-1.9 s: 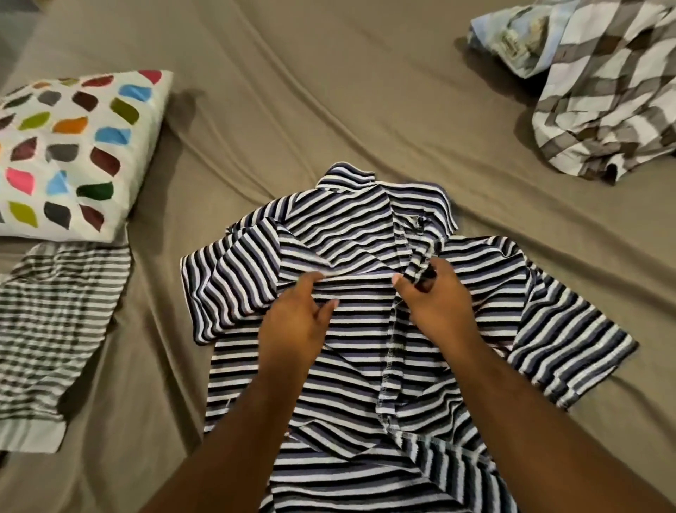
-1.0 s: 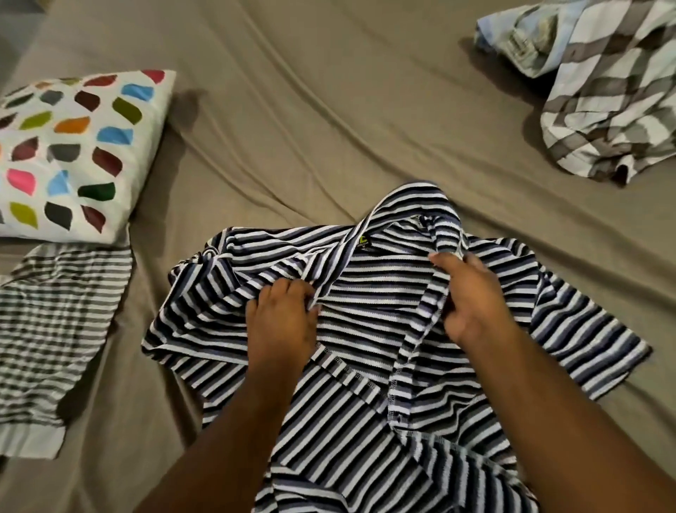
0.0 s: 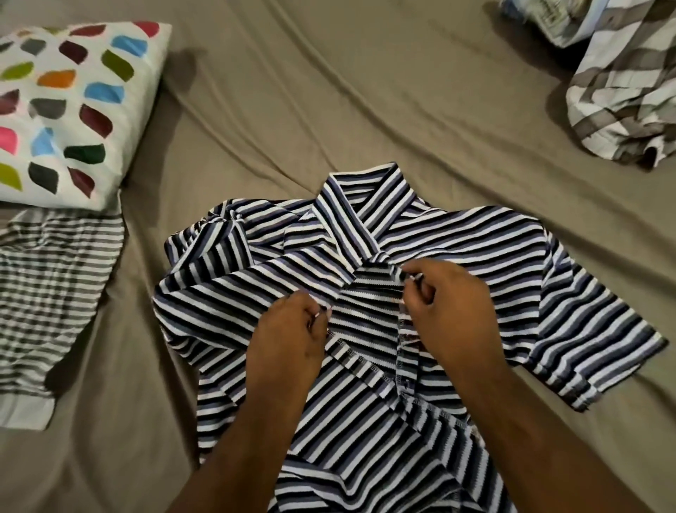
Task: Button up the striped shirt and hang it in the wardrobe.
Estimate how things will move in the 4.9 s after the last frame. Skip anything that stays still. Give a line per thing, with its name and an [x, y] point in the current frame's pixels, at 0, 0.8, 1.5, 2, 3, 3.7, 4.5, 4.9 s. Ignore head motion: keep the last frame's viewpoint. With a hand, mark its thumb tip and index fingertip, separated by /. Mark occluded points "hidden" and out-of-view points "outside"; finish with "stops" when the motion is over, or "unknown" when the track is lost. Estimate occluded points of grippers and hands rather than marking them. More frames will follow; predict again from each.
navy and white striped shirt: [361, 354] [361, 357] [368, 363] [368, 363] [367, 366] [368, 365] [368, 363] [372, 373]
left hand: [331, 309]/[321, 315] [358, 325]/[357, 320] [369, 309]/[363, 309] [369, 321]/[368, 320] [370, 324]/[371, 320] [355, 316]/[361, 301] [363, 364]/[357, 353] [371, 393]/[365, 392]
right hand: [410, 277]/[404, 266] [361, 295]/[382, 294] [394, 306]/[393, 310] [386, 317]/[385, 310] [373, 335]/[375, 332] [378, 331]/[378, 335] [385, 347]/[384, 347] [413, 370]/[407, 351]

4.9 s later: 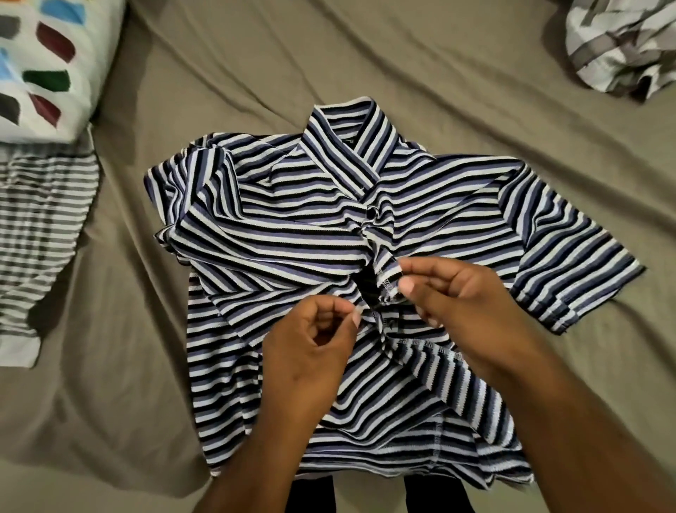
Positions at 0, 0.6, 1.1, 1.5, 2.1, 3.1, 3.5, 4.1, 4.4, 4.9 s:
left hand: [358, 311]/[353, 310] [366, 323]/[365, 316] [373, 323]/[369, 316] [373, 321]/[368, 314] [368, 321]/[364, 312] [363, 315]/[360, 310] [356, 290]/[357, 292] [362, 273]/[354, 266] [364, 348]/[354, 319] [336, 353]/[339, 341]
right hand: [400, 286]/[394, 268] [396, 328]/[384, 297] [386, 314]/[384, 295] [384, 322]/[386, 298] [389, 319]/[380, 303] [373, 315]/[373, 321] [392, 321]/[388, 306] [428, 304]/[412, 296] [416, 336]/[409, 302] [416, 351]/[408, 320]

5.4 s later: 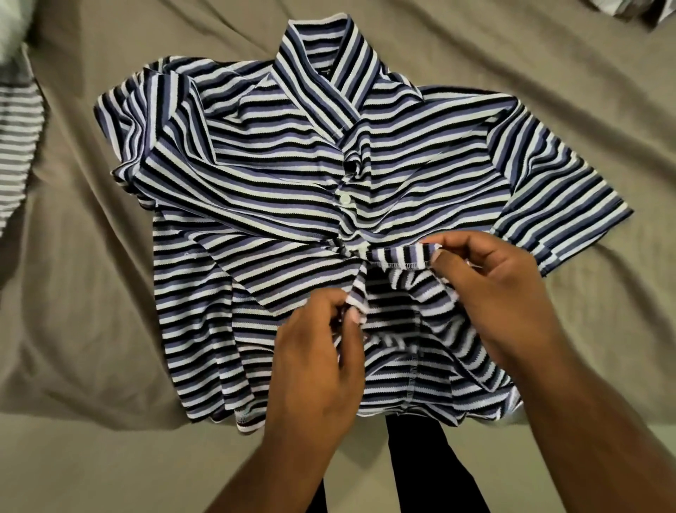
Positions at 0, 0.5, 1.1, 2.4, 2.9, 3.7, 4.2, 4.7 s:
navy and white striped shirt: [338, 231] [350, 249] [346, 266] [329, 316] [345, 284] [326, 202] [340, 143] [345, 152]
left hand: [352, 309]/[353, 307] [376, 408]/[369, 371] [344, 425]/[341, 404] outside [244, 277]/[245, 261] outside [314, 81]/[314, 74] [342, 79]/[350, 58]
right hand: [432, 253]/[427, 240] [427, 315]/[422, 302] [434, 417]/[418, 386] outside [512, 270]/[489, 270] outside [378, 53]/[377, 64] [354, 69]/[350, 74]

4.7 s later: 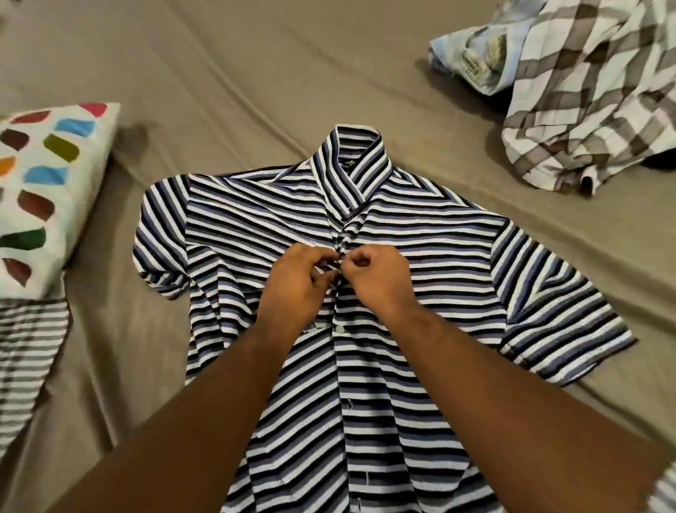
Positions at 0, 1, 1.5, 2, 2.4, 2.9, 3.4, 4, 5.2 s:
navy and white striped shirt: [343, 338] [341, 333] [346, 334] [344, 333] [344, 332] [343, 333] [343, 333] [341, 348] [343, 354]
left hand: [333, 271]/[339, 254] [326, 257]/[333, 260] [338, 235]/[320, 228] [303, 185]/[301, 172] [324, 219]/[324, 212] [315, 245]/[316, 242] [347, 291]/[340, 272] [327, 393]/[333, 372] [336, 361]/[330, 331]
right hand: [343, 262]/[340, 266] [347, 260]/[348, 269] [369, 271]/[367, 280] [364, 272]/[363, 282] [364, 277]/[364, 286] [358, 275]/[357, 281] [365, 270]/[361, 274] [348, 377]/[354, 373] [342, 351]/[348, 356]

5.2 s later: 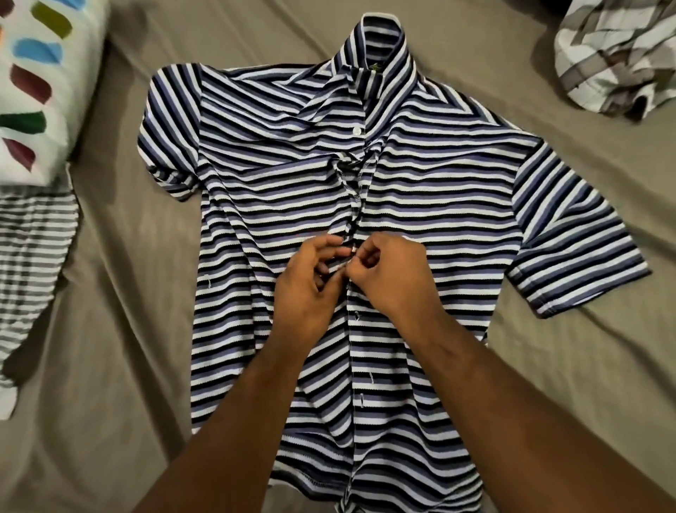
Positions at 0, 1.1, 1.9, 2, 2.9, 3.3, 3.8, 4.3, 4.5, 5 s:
navy and white striped shirt: [352, 262] [349, 269] [351, 279] [353, 279] [368, 279] [364, 276] [360, 276] [354, 282] [354, 285] [353, 288]
left hand: [344, 269]/[340, 240] [333, 358]/[323, 350] [386, 488]/[372, 449] [389, 493]/[378, 457] [296, 477]/[303, 462] [357, 410]/[353, 387] [314, 382]/[308, 378] [350, 406]/[344, 391] [353, 408]/[346, 393] [349, 414]/[342, 400]
right hand: [350, 260]/[356, 265] [414, 258]/[415, 258] [378, 416]/[376, 421] [369, 437]/[371, 432] [466, 390]/[478, 397] [410, 403]/[419, 406] [443, 332]/[432, 328] [359, 404]/[366, 408] [360, 402]/[364, 402] [368, 413]/[359, 412]

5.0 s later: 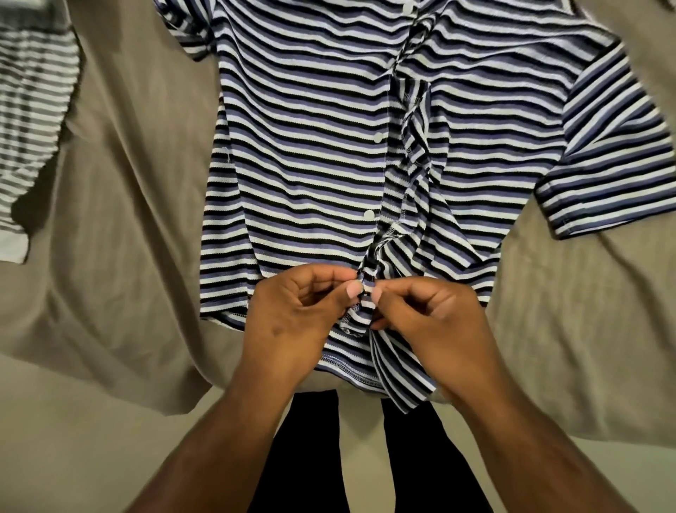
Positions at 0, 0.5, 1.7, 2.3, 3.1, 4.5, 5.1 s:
navy and white striped shirt: [383, 164] [388, 166] [383, 172] [384, 170] [384, 170] [385, 175] [383, 181]
left hand: [359, 287]/[354, 275] [375, 294]/[368, 281] [358, 309]/[354, 291] [373, 234]/[367, 215] [376, 235]/[374, 216] [376, 231]/[375, 216] [376, 183]/[372, 188]
right hand: [377, 289]/[369, 286] [370, 298]/[377, 298] [372, 311]/[363, 311] [393, 246]/[392, 249] [383, 234]/[388, 219] [385, 237]/[387, 223] [412, 144]/[428, 157]

